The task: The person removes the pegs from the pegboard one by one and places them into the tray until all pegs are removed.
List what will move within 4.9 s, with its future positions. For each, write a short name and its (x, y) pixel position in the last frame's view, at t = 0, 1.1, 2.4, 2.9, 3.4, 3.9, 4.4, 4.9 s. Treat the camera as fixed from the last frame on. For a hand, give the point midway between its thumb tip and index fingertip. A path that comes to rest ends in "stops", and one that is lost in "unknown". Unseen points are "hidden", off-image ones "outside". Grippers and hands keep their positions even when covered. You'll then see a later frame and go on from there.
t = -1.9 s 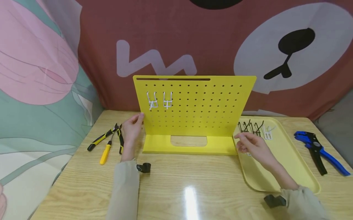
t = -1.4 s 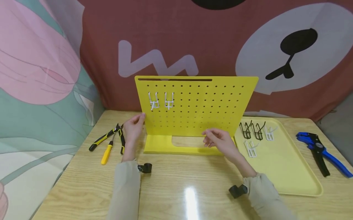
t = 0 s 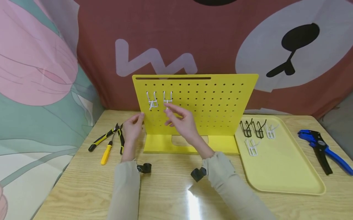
white wire peg hook: (168, 100) (167, 105) (227, 128) (265, 130) (267, 148) stops
right hand: (167, 107) (166, 113) (234, 128) (276, 128) (274, 143) (275, 145) (272, 144) (270, 142)

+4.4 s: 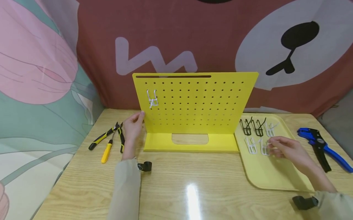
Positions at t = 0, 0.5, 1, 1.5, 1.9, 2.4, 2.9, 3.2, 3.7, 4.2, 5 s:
white wire peg hook: (153, 100) (153, 100) (153, 100) (153, 100) (153, 100) (153, 100) (153, 100) (152, 99) (153, 99) (155, 107) (186, 129)
right hand: (271, 142) (270, 140) (262, 136) (213, 137) (181, 136) (159, 113) (148, 106) (149, 107) (151, 109) (156, 111) (192, 126)

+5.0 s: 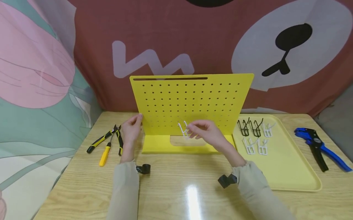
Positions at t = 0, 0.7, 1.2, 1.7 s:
white wire peg hook: (184, 130) (220, 133) (259, 130) (276, 144)
right hand: (190, 127) (227, 129) (269, 127) (282, 137)

